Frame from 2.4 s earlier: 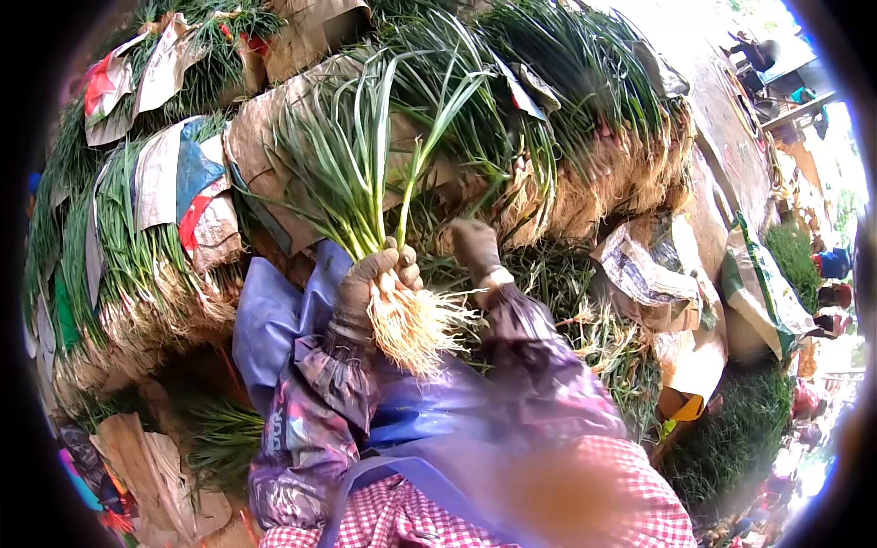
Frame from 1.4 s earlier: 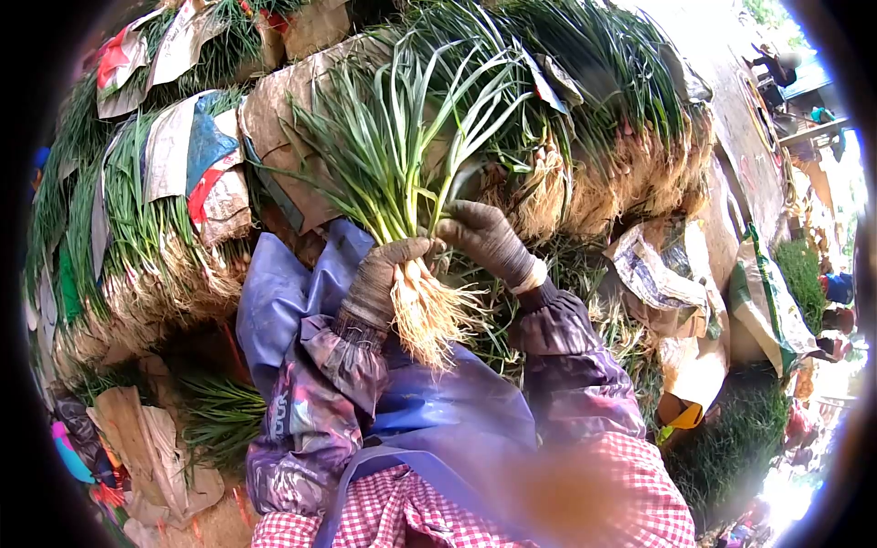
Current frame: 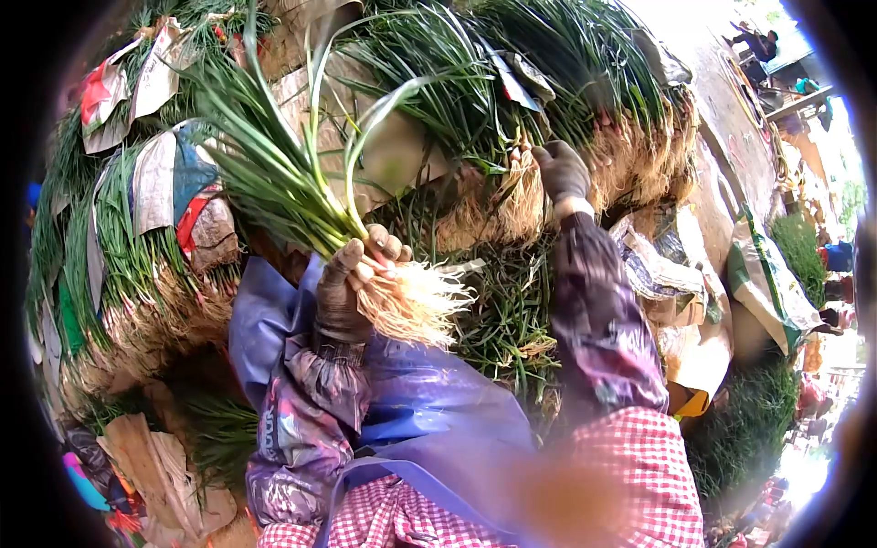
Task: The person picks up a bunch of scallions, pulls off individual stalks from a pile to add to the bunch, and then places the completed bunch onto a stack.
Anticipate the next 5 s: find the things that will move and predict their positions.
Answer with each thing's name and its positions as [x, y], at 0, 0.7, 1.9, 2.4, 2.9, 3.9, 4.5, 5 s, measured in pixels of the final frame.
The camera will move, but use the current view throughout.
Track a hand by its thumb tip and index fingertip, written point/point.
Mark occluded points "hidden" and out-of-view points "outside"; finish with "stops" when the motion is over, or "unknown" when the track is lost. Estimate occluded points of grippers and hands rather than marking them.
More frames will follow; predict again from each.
large bunch of scallions: [326, 219] [379, 211] [386, 174] [393, 185] [389, 192] stops
left hand: [353, 243]/[373, 204] [414, 240]/[421, 240] [413, 201]/[417, 202] [417, 221]/[420, 214] [410, 223]/[425, 220] [402, 214]/[417, 219] [398, 207]/[417, 212] [406, 219]/[419, 226]
right hand: [534, 156]/[543, 159] [429, 208]/[447, 196] [433, 165]/[428, 175] [466, 158]/[460, 169] [529, 217]/[523, 212] [480, 287]/[483, 277] [446, 213]/[448, 208] [428, 186]/[454, 175]

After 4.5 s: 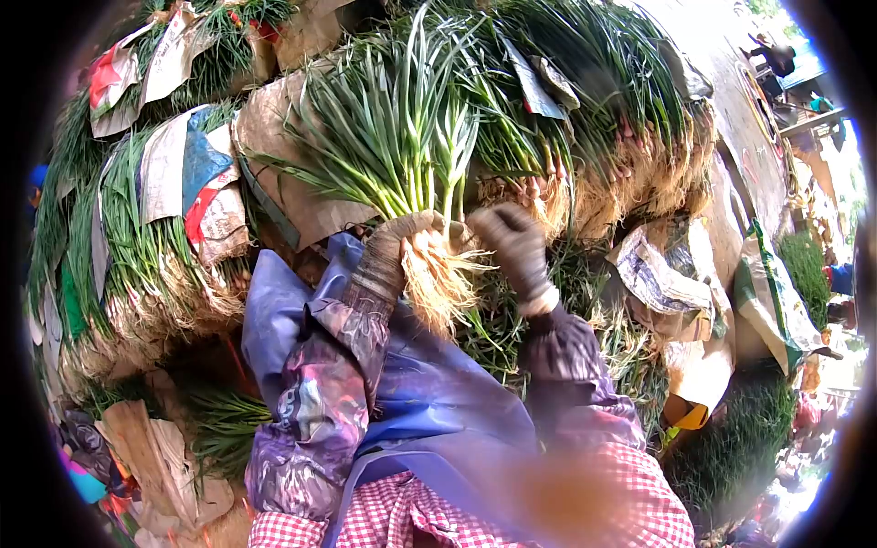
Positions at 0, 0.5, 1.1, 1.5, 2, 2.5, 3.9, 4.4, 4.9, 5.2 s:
left hand: [423, 213]/[441, 219] [430, 226]/[442, 233] [422, 222]/[439, 228] [410, 215]/[435, 219] [410, 221]/[438, 221] [400, 215]/[435, 224] [397, 218]/[431, 217] [405, 214]/[420, 227] [403, 218]/[408, 238] [389, 220]/[415, 229]
right hand: [471, 222]/[473, 216] [452, 191]/[479, 182] [477, 300]/[485, 294] [448, 179]/[451, 182] [471, 179]/[464, 186] [526, 174]/[543, 169] [545, 168]/[559, 167] [467, 240]/[472, 236] [498, 181]/[492, 185] [485, 208]/[471, 216]

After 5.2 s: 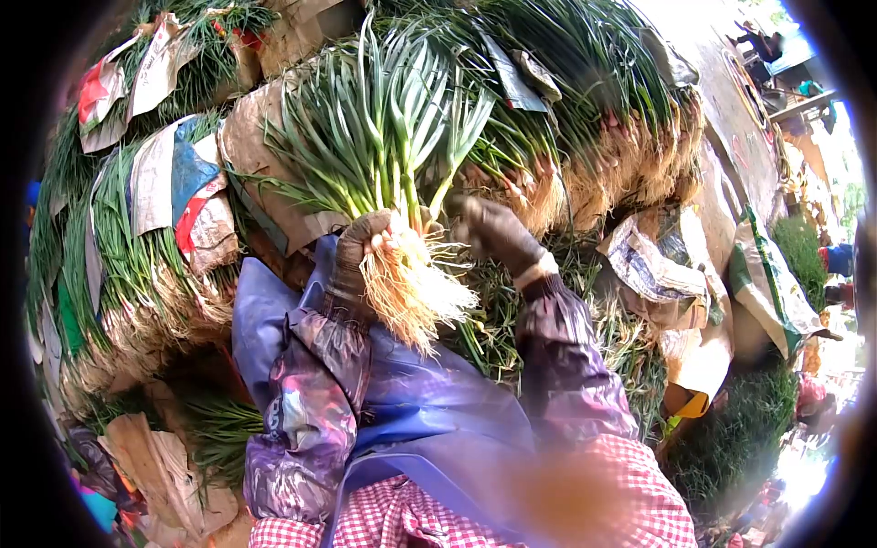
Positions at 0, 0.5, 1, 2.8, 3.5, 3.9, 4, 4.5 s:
left hand: [371, 220]/[398, 228] [374, 213]/[387, 225] [394, 210]/[407, 227] [378, 211]/[392, 229] [387, 219]/[415, 225] [398, 222]/[406, 236] [400, 222]/[407, 236] [393, 219]/[404, 231]
right hand: [467, 203]/[454, 213] [497, 238]/[497, 227] [447, 239]/[446, 239] [502, 287]/[502, 287] [474, 223]/[474, 215] [432, 218]/[439, 220] [439, 206]/[450, 207] [458, 241]/[470, 235]

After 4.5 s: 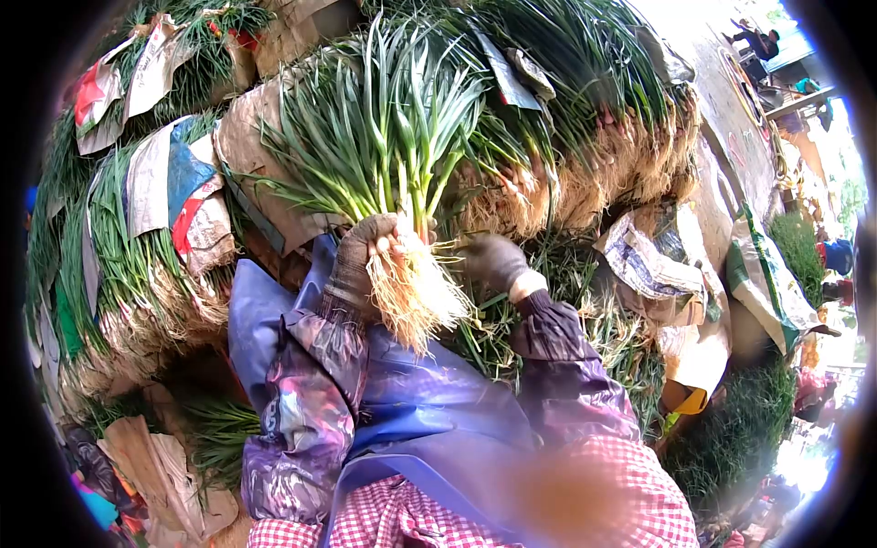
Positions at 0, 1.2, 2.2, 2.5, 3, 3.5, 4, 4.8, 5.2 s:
large bunch of scallions: [392, 193] [361, 201] [336, 235] [346, 241] [353, 251] [360, 230] [280, 284] [227, 308] [230, 330]
left hand: [389, 217]/[400, 229] [338, 225]/[384, 218] [314, 274]/[361, 262] [325, 279]/[369, 270] [356, 277]/[365, 295] [333, 264]/[356, 255] [245, 358]/[291, 338] [203, 459]/[246, 472] [223, 498]/[255, 498]
right hand: [454, 239]/[467, 233] [500, 171]/[495, 173] [480, 315]/[482, 310] [391, 224]/[384, 229] [389, 232]/[397, 236] [358, 325]/[348, 270] [390, 177]/[412, 132] [383, 166]/[375, 147] [345, 106]/[349, 102]

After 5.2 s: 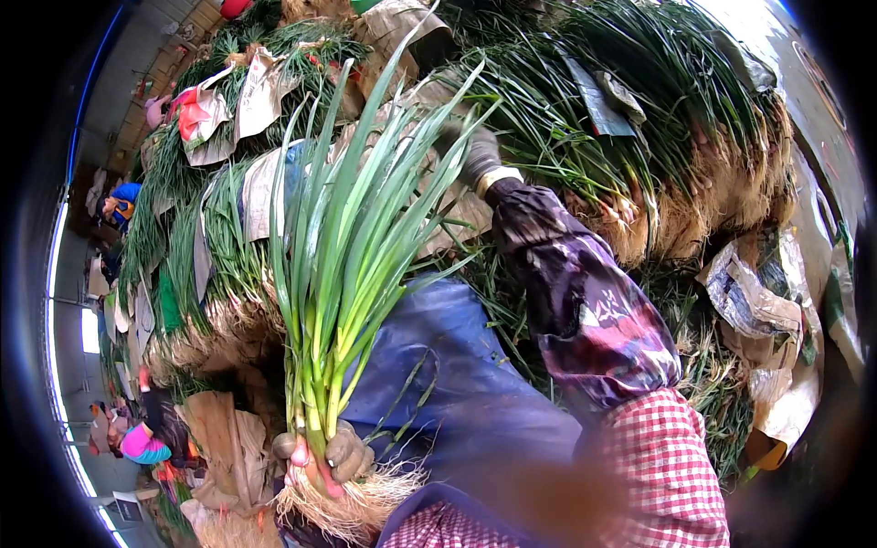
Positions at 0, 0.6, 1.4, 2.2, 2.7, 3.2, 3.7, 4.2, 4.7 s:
large bunch of scallions: [329, 326] [234, 355] [179, 418] [194, 435] [194, 433] [180, 477] [208, 471] [341, 432] [338, 429]
left hand: [284, 456]/[313, 463] [181, 415]/[211, 358] [154, 462]/[177, 395] [171, 444]/[195, 400] [171, 441]/[190, 393] [153, 478]/[155, 445] [213, 474]/[214, 466] [366, 433]/[372, 431] [369, 428]/[376, 428]
right hand: [445, 139]/[449, 134] [506, 284]/[492, 270] [541, 317]/[537, 308] [311, 446]/[290, 400] [408, 438]/[382, 386] [376, 422]/[369, 416] [469, 320]/[468, 317] [548, 323]/[551, 320] [547, 332]/[549, 329]

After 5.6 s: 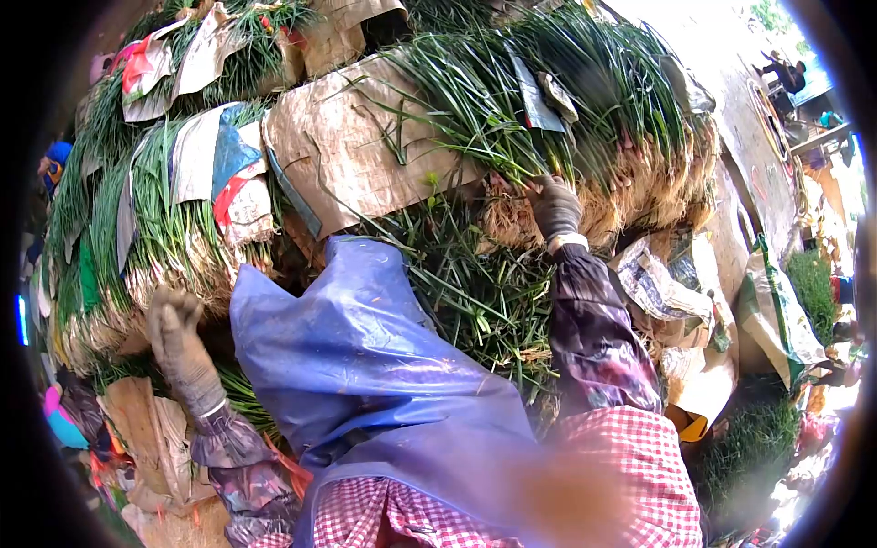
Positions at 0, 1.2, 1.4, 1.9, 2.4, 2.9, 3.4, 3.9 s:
small bunch of scallion stalks: [514, 162] [389, 196] [383, 224] [381, 215] [382, 215] [440, 212] [435, 217] [428, 215]
left hand: [171, 313]/[175, 293] [422, 228]/[436, 232] [430, 230]/[442, 225] [429, 232]/[437, 230] [430, 230]/[440, 226] [450, 236]/[468, 244] [442, 241]/[451, 252] [426, 238]/[440, 248]
right hand: [530, 192]/[537, 186] [511, 220]/[518, 215] [528, 207]/[532, 211] [493, 184]/[501, 185] [533, 209]/[547, 204] [459, 269]/[457, 259] [481, 278]/[488, 272] [479, 224]/[477, 234]

